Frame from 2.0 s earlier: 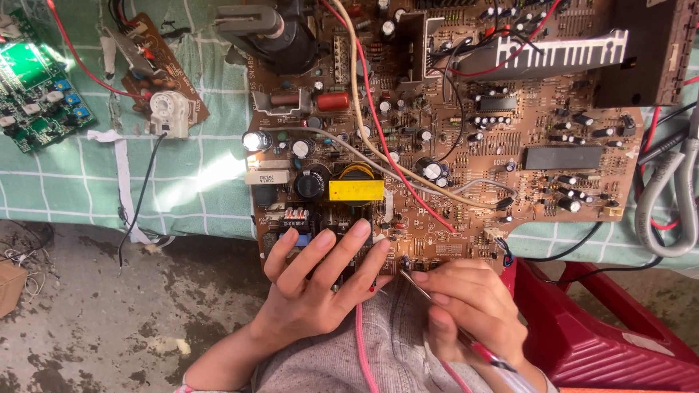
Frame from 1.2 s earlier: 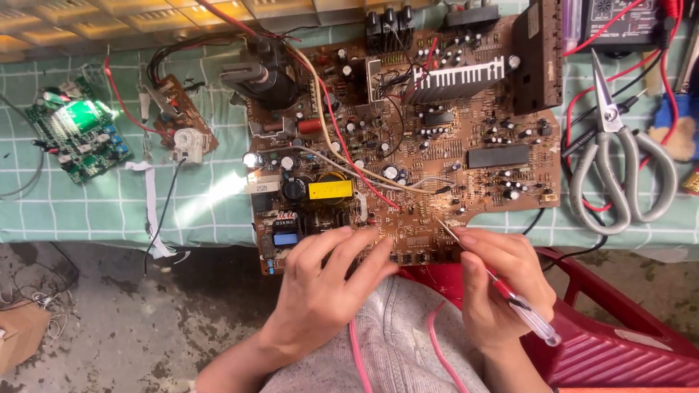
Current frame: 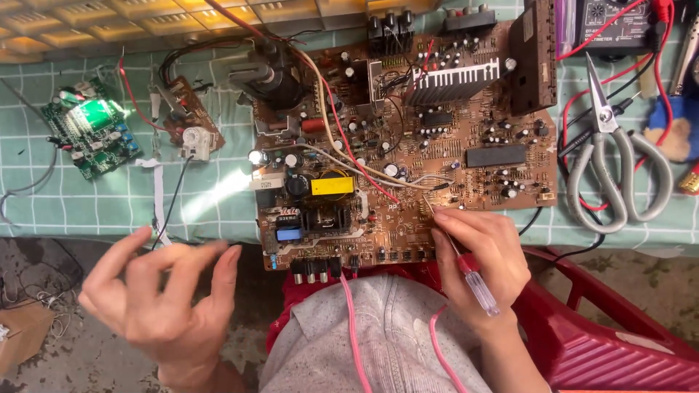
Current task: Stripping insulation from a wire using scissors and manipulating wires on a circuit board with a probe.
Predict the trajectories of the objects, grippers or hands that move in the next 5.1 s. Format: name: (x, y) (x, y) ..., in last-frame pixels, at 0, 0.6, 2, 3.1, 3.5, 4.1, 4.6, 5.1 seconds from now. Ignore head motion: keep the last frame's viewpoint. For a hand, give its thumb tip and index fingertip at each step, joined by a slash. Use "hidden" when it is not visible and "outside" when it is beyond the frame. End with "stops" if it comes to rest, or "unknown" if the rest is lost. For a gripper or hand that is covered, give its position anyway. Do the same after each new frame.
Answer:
tester screwdriver with clear and red handle: (463, 260) (463, 260) (462, 249) (469, 242) (467, 245) (464, 257) (454, 266) (473, 257)
left hand: (242, 245)/(218, 257) (397, 215)/(397, 205) (399, 215)/(404, 203) (403, 214)/(398, 208) (402, 215)/(399, 208) (413, 233)/(398, 222) (364, 242)/(361, 234) (351, 232)/(346, 222)
right hand: (438, 227)/(438, 223) (434, 236)/(419, 224) (430, 224)/(425, 212) (443, 226)/(433, 218) (441, 227)/(434, 216) (437, 232)/(429, 217) (429, 225)/(421, 217) (444, 232)/(439, 232)

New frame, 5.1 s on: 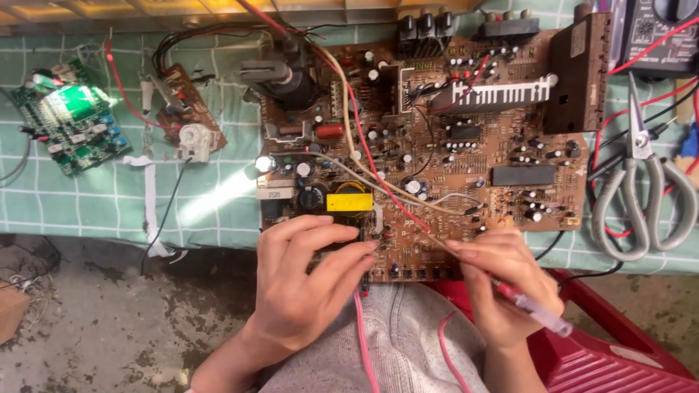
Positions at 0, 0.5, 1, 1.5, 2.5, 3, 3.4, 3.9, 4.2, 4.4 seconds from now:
tester screwdriver with clear and red handle: (500, 287) (511, 293) (513, 292) (512, 294) (583, 310) (598, 321) (545, 329) (553, 324) (529, 349) (452, 314)
left hand: (373, 255)/(368, 245) (423, 213)/(398, 221) (419, 211)/(408, 215) (418, 242)/(405, 224) (428, 238)/(414, 225) (408, 286)/(408, 278) (331, 357)/(315, 341) (350, 319)/(351, 309) (359, 286)/(356, 268) (370, 266)/(360, 232)
right hand: (469, 258)/(464, 257) (473, 273)/(465, 266) (475, 272)/(469, 266) (475, 277)/(469, 269) (562, 297)/(529, 287) (569, 298)/(536, 290) (506, 304)/(482, 296) (519, 308)/(494, 298) (515, 340)/(462, 298) (438, 301)/(428, 282)

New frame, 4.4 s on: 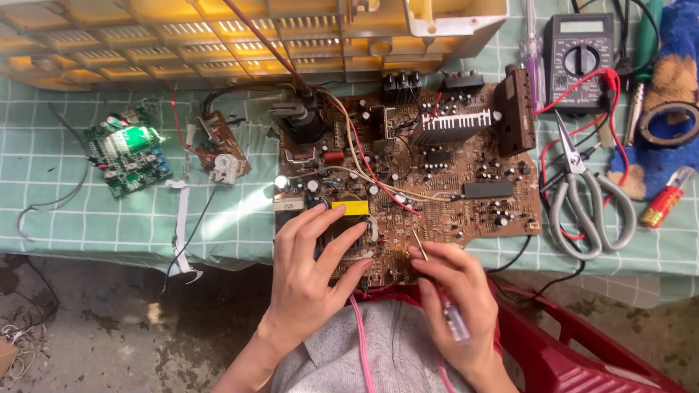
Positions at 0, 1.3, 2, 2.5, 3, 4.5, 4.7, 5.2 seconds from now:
tester screwdriver with clear and red handle: (440, 290) (408, 281) (419, 279) (419, 280) (414, 288) (408, 272) stops
left hand: (370, 256)/(361, 224) (361, 245)/(364, 220) stops
right hand: (428, 281)/(418, 264) (397, 262)/(390, 249) (406, 257)/(398, 246) (405, 256)/(394, 244) (398, 267)/(391, 251) (401, 247)/(387, 235) (391, 247)/(384, 232) (395, 245)/(384, 231)

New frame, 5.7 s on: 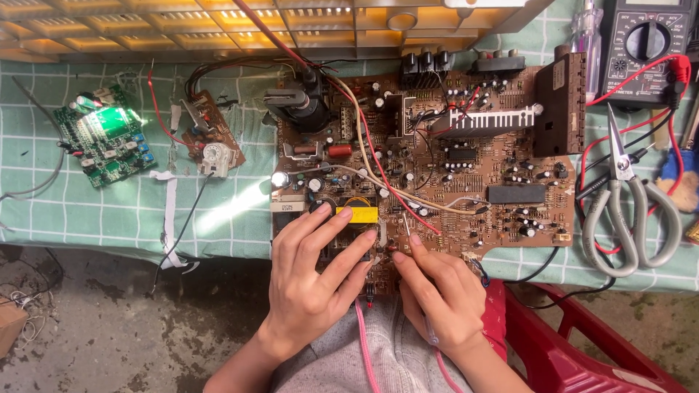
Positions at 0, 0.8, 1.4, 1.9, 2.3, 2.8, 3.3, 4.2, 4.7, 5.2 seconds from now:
tester screwdriver with clear and red handle: (421, 293) (415, 288) (416, 287) (415, 285) (448, 300) (449, 291) (444, 294) (448, 290) stops
left hand: (367, 256)/(373, 233) (367, 256)/(373, 233) (367, 256)/(373, 232) (367, 256)/(373, 232) (366, 256)/(372, 233) (367, 255)/(373, 232) (410, 262)/(406, 228) (422, 242)/(426, 218) stops
right hand: (403, 270)/(399, 255) (399, 266)/(395, 249) (398, 274)/(391, 255) (395, 273)/(393, 252) (436, 269)/(426, 257) (437, 257)/(427, 246) (432, 260)/(424, 243) (440, 252)/(432, 238) (437, 262)/(430, 247) (435, 259)/(429, 246)

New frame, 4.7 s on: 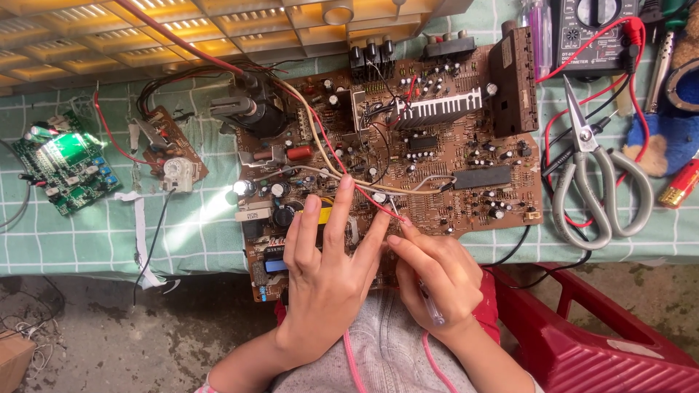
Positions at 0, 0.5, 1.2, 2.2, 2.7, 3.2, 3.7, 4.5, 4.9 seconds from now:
tester screwdriver with clear and red handle: (419, 277) (419, 278) (415, 278) (432, 277) (426, 278) (422, 278) (424, 279) (446, 282) (440, 269)
right hand: (403, 253)/(395, 239) (402, 250)/(394, 237) (400, 248)/(392, 236) (416, 247)/(409, 238) (411, 250)/(402, 239) (405, 248)/(398, 237) (407, 249)/(399, 237) (431, 250)/(422, 245) (426, 239)/(415, 230)

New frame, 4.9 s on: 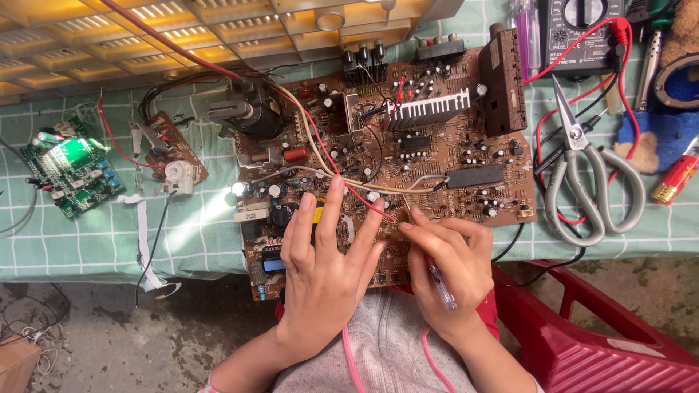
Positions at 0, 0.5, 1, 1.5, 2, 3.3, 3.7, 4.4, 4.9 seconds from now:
tester screwdriver with clear and red handle: (431, 265) (424, 264) (423, 265) (423, 266) (441, 275) (438, 270) stops
right hand: (418, 236)/(407, 227) (409, 234)/(401, 223) (410, 237)/(400, 228) (409, 236)/(400, 225) (426, 242)/(417, 239) (425, 241)/(414, 237) (418, 244)/(412, 235) (428, 248)/(417, 242) (422, 248)/(411, 239)

